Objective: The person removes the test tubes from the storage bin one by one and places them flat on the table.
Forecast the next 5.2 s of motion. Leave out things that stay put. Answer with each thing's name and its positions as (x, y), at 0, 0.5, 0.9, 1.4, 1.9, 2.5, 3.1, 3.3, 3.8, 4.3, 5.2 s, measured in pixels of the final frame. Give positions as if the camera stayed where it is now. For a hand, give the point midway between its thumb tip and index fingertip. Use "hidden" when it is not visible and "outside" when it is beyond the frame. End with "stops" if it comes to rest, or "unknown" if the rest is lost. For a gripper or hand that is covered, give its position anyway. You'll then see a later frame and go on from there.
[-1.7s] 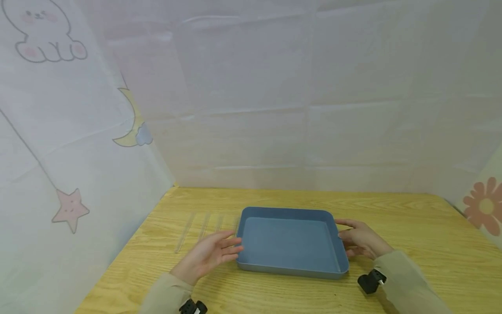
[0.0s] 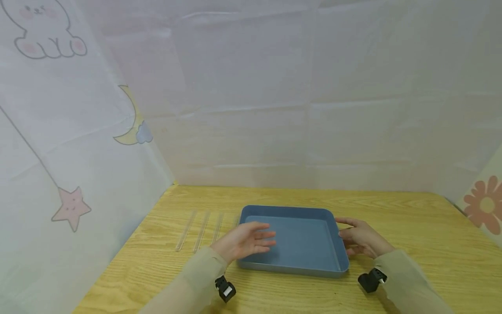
left hand: (273, 227) (283, 225) (292, 228) (297, 230) (303, 227) (313, 227) (319, 224) (322, 226) (332, 232) (341, 235) (333, 226)

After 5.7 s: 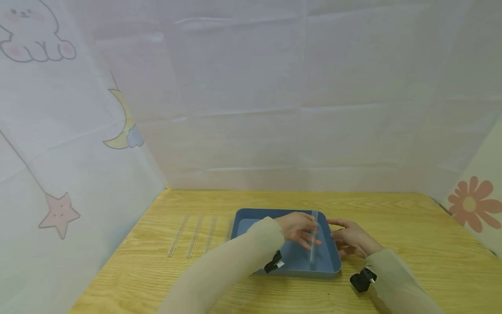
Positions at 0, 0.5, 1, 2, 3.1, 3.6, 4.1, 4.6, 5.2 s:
clear glass test tube: (314, 237) (302, 235) (292, 239) (272, 240) (248, 243) (238, 244) (226, 245) (215, 246) (201, 249)
left hand: (323, 223) (311, 220) (302, 222) (281, 224) (257, 229) (247, 230) (233, 230) (223, 232) (210, 233)

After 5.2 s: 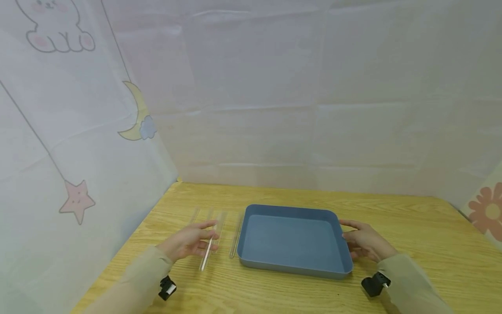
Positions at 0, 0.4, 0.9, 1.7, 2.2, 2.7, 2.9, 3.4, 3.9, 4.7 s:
clear glass test tube: (210, 242) (199, 244) (188, 245) (175, 242) (172, 239) (170, 235) (169, 232) (172, 228) stops
left hand: (219, 228) (209, 231) (199, 231) (186, 229) (182, 226) (180, 221) (181, 219) (184, 216) (185, 218) (170, 220)

